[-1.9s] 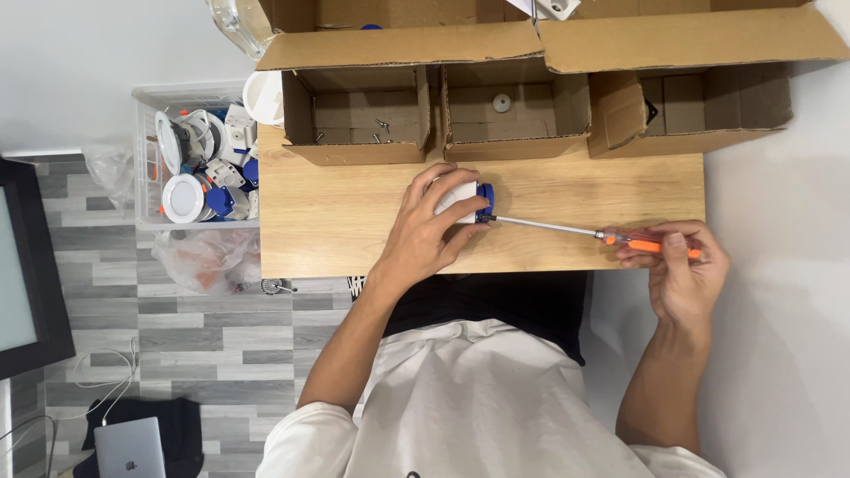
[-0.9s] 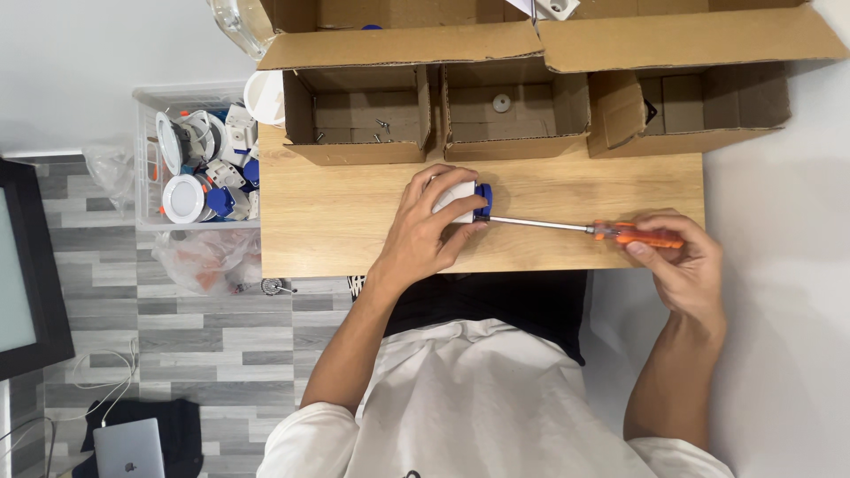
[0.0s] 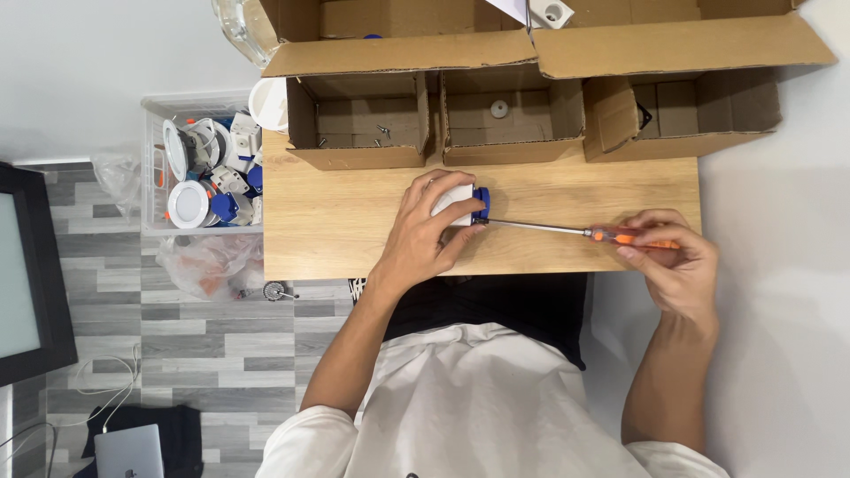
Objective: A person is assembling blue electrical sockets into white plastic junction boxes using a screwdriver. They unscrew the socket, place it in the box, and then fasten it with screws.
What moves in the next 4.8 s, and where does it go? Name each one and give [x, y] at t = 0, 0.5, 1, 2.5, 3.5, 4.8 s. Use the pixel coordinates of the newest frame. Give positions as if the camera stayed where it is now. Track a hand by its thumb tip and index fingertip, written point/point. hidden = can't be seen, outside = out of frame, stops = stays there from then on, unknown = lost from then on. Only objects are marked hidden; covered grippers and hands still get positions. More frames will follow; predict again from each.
right hand: [622, 252]/[635, 245] [626, 239]/[629, 229] [636, 223]/[625, 230] [639, 226]/[627, 237] [629, 246]/[644, 235] [637, 241]/[638, 236]

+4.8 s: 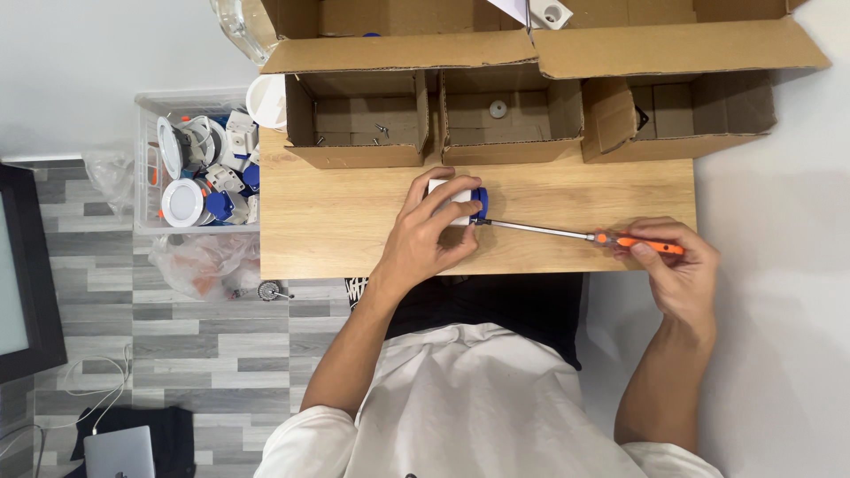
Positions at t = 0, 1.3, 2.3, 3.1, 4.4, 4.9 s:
orange-handled screwdriver: [588, 236] [596, 240] [612, 231] [601, 231] [581, 241] [576, 242]
left hand: [472, 220]/[478, 210] [479, 217]/[488, 215] [337, 115]/[363, 86] [470, 236]/[468, 196] [469, 225]/[482, 210] [467, 228]/[480, 210]
right hand: [634, 243]/[635, 237] [658, 257]/[655, 244] [673, 254]/[668, 241] [674, 248]/[665, 238] [642, 248]/[634, 244] [615, 258]/[617, 245]

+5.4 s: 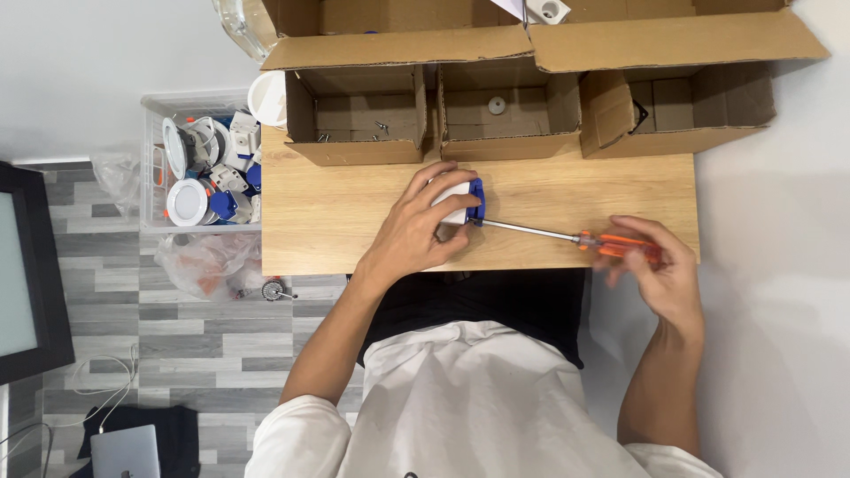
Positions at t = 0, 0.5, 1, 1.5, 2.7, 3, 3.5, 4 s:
right hand: [625, 248]/[615, 222] [615, 255]/[617, 242] [622, 237]/[609, 238] [604, 263]/[617, 229] [615, 251]/[623, 242] [631, 233]/[615, 236] [621, 261]/[638, 235] [623, 252]/[633, 243]

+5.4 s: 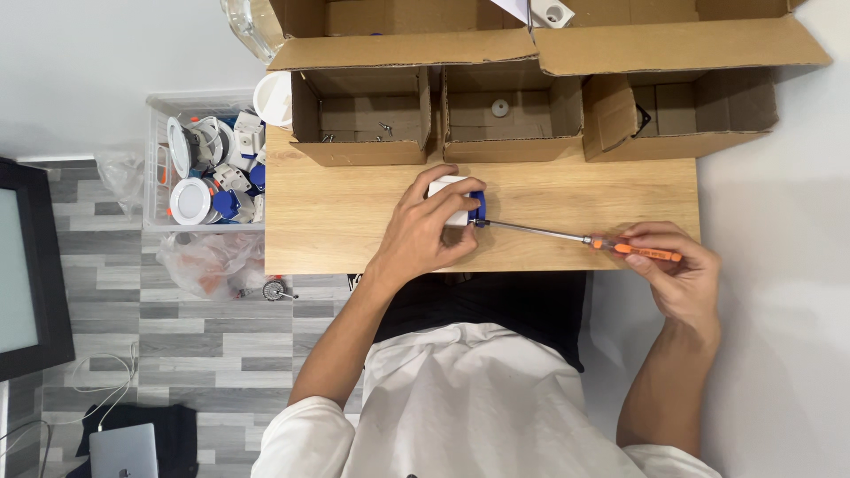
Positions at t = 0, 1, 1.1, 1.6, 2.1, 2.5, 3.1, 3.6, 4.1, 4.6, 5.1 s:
orange-handled screwdriver: [586, 239] [589, 243] [592, 242] [599, 217] [583, 211] [568, 206] stops
blue socket with black back: [477, 206] [478, 196] [478, 199] [476, 204] [476, 204] [478, 203] [477, 208] [477, 214] [483, 224] [486, 225] [492, 223]
thin black gasket: hidden hidden hidden hidden hidden hidden hidden [470, 211] [477, 218] [577, 183] [730, 111]
left hand: [467, 224]/[473, 209] [479, 229]/[481, 223] [478, 226]/[480, 226] [398, 141]/[389, 142] [408, 135]/[388, 132] [469, 218]/[468, 191] [461, 213]/[459, 179] [459, 205]/[462, 183] [481, 204]/[477, 203] [544, 161]/[535, 164] [735, 91]/[702, 90]
right hand: [629, 256]/[635, 246] [637, 263]/[645, 257] [638, 262]/[647, 256] [634, 236]/[645, 233] [610, 231]/[620, 226] [589, 225]/[596, 217] [470, 234]/[470, 181] [472, 238]/[478, 183] [476, 247]/[498, 192] [482, 238]/[498, 195] [483, 237]/[503, 193]

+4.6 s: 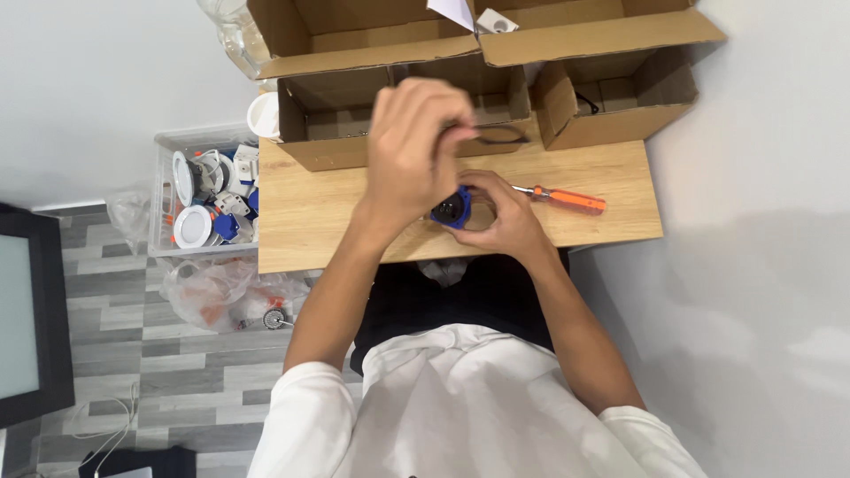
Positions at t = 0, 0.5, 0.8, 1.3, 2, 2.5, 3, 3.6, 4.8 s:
orange-handled screwdriver: [530, 191] [530, 191] [530, 191] [530, 191] [530, 191] [523, 190] [568, 188] [633, 33] [557, 23]
blue socket with black back: [452, 207] [457, 207] [455, 204] [460, 184] [520, 49] outside outside outside outside
thin black gasket: [498, 134] [630, 82] [614, 93] hidden hidden hidden hidden hidden hidden
left hand: [468, 118]/[467, 126] [633, 66]/[606, 68] [635, 67]/[588, 56] outside [526, 85]/outside [392, 18]/outside outside outside outside
right hand: [452, 224]/[460, 181] [453, 223]/[466, 181] [452, 226]/[463, 179] [450, 212]/[473, 163] [507, 102]/[570, 43] [504, 192]/[510, 169] [565, 182]/[559, 176] [620, 13]/[626, 2] outside/[509, 2]

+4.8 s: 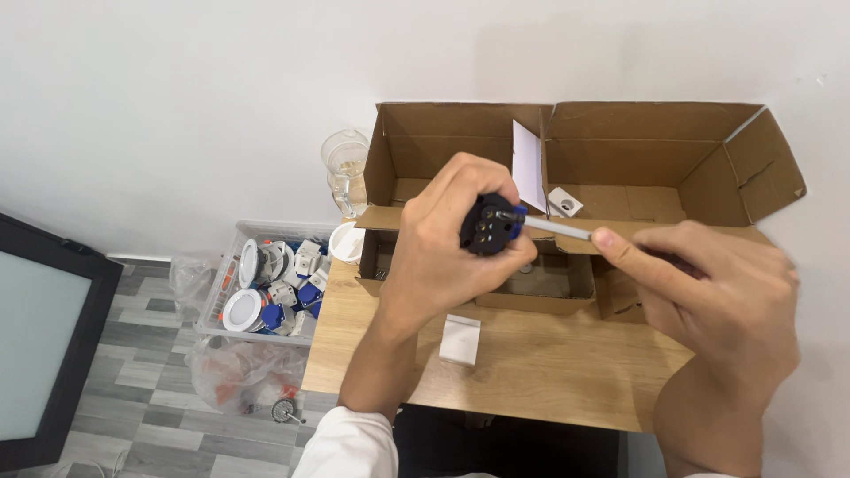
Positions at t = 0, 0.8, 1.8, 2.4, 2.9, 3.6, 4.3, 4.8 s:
orange-handled screwdriver: [635, 247] [632, 255] [605, 287] [640, 259] [612, 265] [604, 264] [627, 289] [606, 274]
blue socket with black back: [493, 223] [488, 231] [492, 256] [468, 219] [491, 226] [496, 223] [532, 196] [547, 204]
left hand: [510, 223]/[510, 205] [513, 224]/[513, 209] [538, 239]/[519, 235] [504, 202]/[492, 189] [528, 213]/[514, 203] [531, 219]/[518, 203] [558, 233]/[552, 151] [515, 168]/[575, 160]
right hand: [670, 226]/[599, 240] [635, 249]/[607, 239] [615, 279]/[571, 274] [632, 253]/[610, 233] [617, 259]/[583, 250] [624, 255]/[572, 251] [586, 264]/[606, 232] [545, 252]/[593, 206]

